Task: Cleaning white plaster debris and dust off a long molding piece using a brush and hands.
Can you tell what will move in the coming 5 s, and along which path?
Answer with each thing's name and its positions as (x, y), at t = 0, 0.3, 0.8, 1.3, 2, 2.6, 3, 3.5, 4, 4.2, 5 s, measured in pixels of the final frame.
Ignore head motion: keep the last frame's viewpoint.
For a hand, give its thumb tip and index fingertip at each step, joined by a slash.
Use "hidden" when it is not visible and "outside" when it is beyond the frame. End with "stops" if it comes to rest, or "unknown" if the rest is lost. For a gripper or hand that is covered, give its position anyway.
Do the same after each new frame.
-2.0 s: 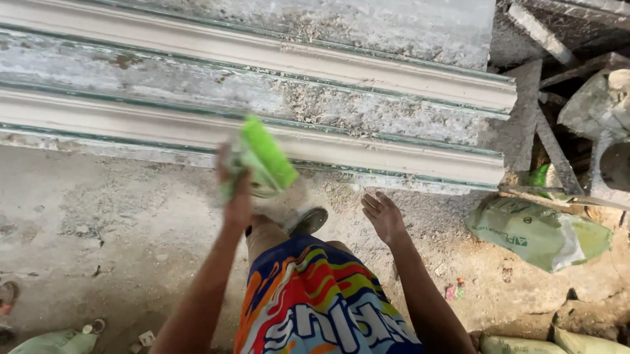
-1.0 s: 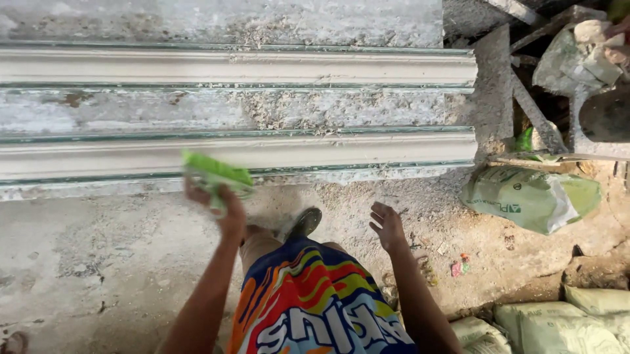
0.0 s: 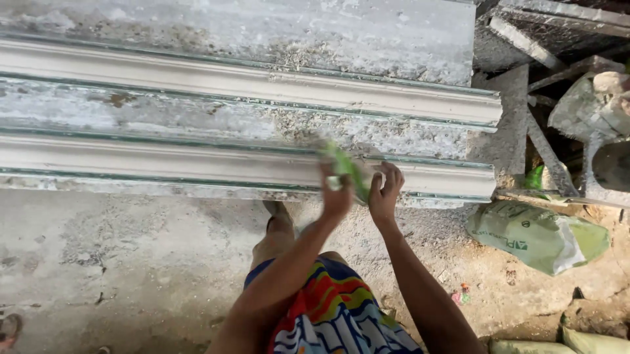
green hand brush: (344, 172) (236, 139) (302, 160) (174, 120) (184, 107) (112, 44) (292, 68) (210, 48) outside (312, 43) (403, 91)
left hand: (345, 176)/(324, 151) (226, 137)/(204, 111) (292, 154)/(276, 134) (177, 124)/(149, 114) (195, 112)/(158, 101) (126, 38)/(95, 19) (287, 60)/(276, 30) (225, 57)/(194, 32) outside (315, 58)/(309, 42) (386, 84)/(378, 69)
right hand: (379, 177)/(377, 169) (379, 159)/(379, 149) (343, 148)/(345, 135) (340, 137)/(354, 124) (333, 133)/(351, 120) (330, 134)/(347, 119) (332, 137)/(346, 120) (330, 137)/(345, 122) (330, 136)/(346, 120) (330, 143)/(344, 124) (415, 72)/(418, 59)

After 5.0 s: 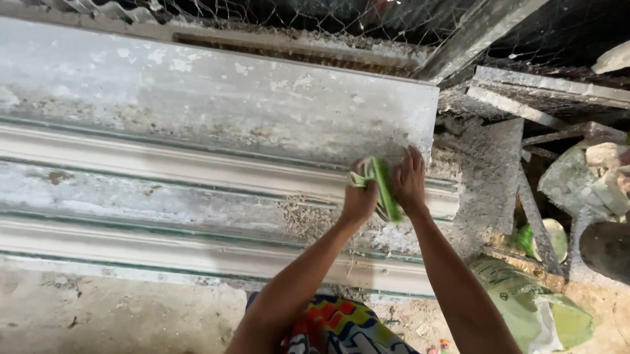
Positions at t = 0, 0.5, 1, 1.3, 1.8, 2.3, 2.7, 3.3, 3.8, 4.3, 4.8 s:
green hand brush: (379, 187) (285, 149) (271, 73) (309, 73) (341, 50) (447, 123) (165, 120) (348, 178) (324, 194) (180, 172) (332, 217)
left hand: (361, 177)/(357, 156) (283, 150)/(263, 130) (267, 77)/(246, 51) (317, 77)/(300, 58) (340, 63)/(327, 30) (443, 132)/(440, 104) (158, 118)/(131, 109) (341, 169)/(342, 140) (333, 207)/(342, 204) (181, 178)/(151, 164) (333, 223)/(321, 189)
right hand: (400, 163)/(408, 146) (417, 160)/(428, 149) (424, 154)/(436, 142) (421, 157)/(437, 146) (433, 160)/(449, 147) (430, 154)/(448, 146) (431, 155)/(439, 144) (436, 179)/(437, 171) (390, 222)/(398, 207) (381, 236)/(391, 217) (385, 242)/(391, 226)

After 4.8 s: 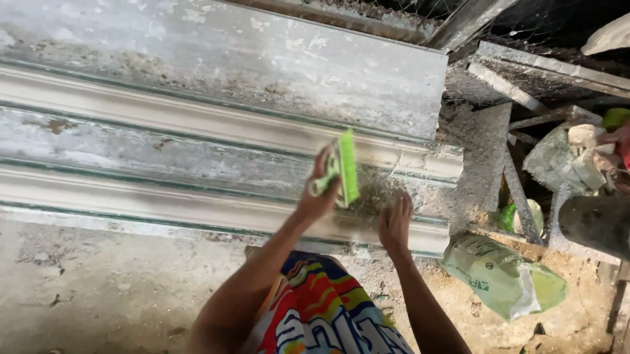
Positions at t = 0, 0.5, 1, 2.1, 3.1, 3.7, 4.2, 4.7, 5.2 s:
green hand brush: (340, 170) (186, 158) (222, 152) (222, 272) (419, 291) (457, 300) (352, 263) (433, 258) (448, 249)
left hand: (340, 176)/(329, 143) (185, 160)/(164, 138) (210, 150)/(187, 121) (235, 273)/(194, 268) (424, 302)/(414, 285) (459, 313)/(451, 289) (358, 267)/(329, 246) (434, 262)/(420, 224) (443, 242)/(433, 215)
right hand: (385, 205)/(392, 189) (381, 221)/(374, 224) (360, 223)/(359, 216) (421, 274)/(407, 273) (455, 275)/(438, 271) (461, 271)/(440, 264) (475, 269)/(457, 264) (502, 264)/(493, 255) (484, 222)/(476, 214)

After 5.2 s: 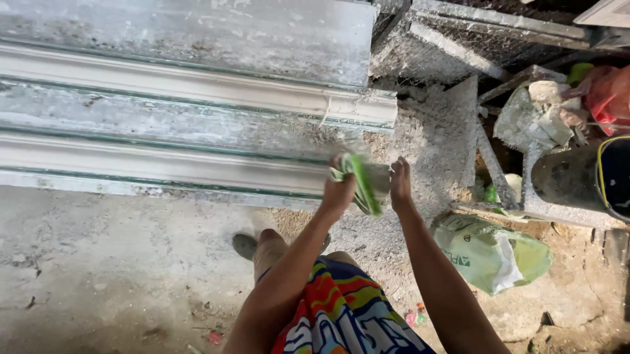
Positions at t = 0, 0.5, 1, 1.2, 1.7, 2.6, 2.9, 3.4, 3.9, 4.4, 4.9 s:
green hand brush: (358, 183) (254, 153) (212, 107) (243, 122) (177, 87) (247, 94) (353, 88) (280, 75) (265, 42) (355, 97) (365, 84)
left hand: (351, 175)/(340, 150) (253, 147)/(236, 137) (194, 101)/(177, 87) (245, 125)/(215, 119) (157, 87)/(137, 81) (249, 97)/(232, 87) (355, 94)/(352, 65) (282, 83)/(271, 58) (258, 41)/(240, 17) (345, 82)/(339, 70) (376, 88)/(355, 63)
right hand: (402, 160)/(402, 159) (374, 150)/(378, 151) (393, 153)/(405, 151) (362, 137)/(375, 133) (366, 135)/(382, 132) (367, 127)/(375, 128) (374, 132)/(376, 133) (368, 125)/(376, 127) (366, 135)/(373, 132) (367, 135)/(374, 137) (363, 137)/(368, 140)

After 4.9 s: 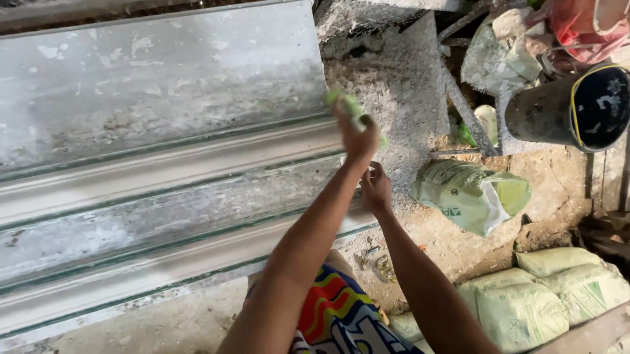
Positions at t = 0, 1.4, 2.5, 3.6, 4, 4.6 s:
green hand brush: (354, 116) (221, 132) (256, 119) (361, 181) (347, 132) (254, 253)
left hand: (368, 117)/(336, 94) (246, 147)/(223, 138) (266, 137)/(247, 124) (358, 184)/(341, 167) (368, 137)/(329, 123) (252, 259)/(253, 251)
right hand: (365, 170)/(369, 166) (314, 130)/(314, 119) (330, 165)/(335, 166) (404, 162)/(405, 168) (398, 150)/(398, 148) (379, 193)/(369, 191)

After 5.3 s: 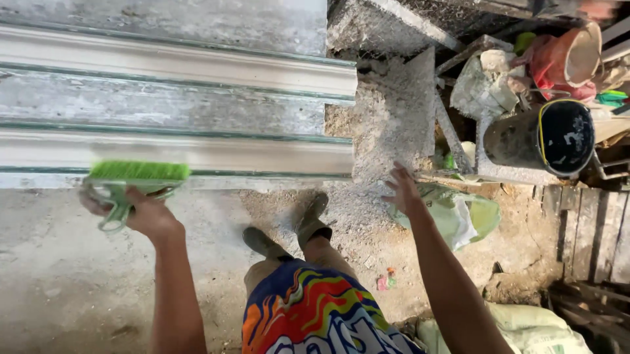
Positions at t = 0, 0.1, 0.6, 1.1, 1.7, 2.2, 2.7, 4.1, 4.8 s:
green hand brush: (135, 184) (207, 177) (262, 193) (377, 213) (270, 186) (9, 316) outside outside hidden
left hand: (138, 182)/(117, 178) (215, 185)/(211, 178) (253, 199)/(228, 179) (373, 207)/(361, 185) (257, 185)/(260, 172) outside outside unknown
right hand: (397, 165)/(396, 163) (388, 168)/(386, 167) (398, 189)/(395, 193) (383, 171)/(375, 166) (312, 169)/(300, 167) (182, 209)/(191, 215) outside outside unknown

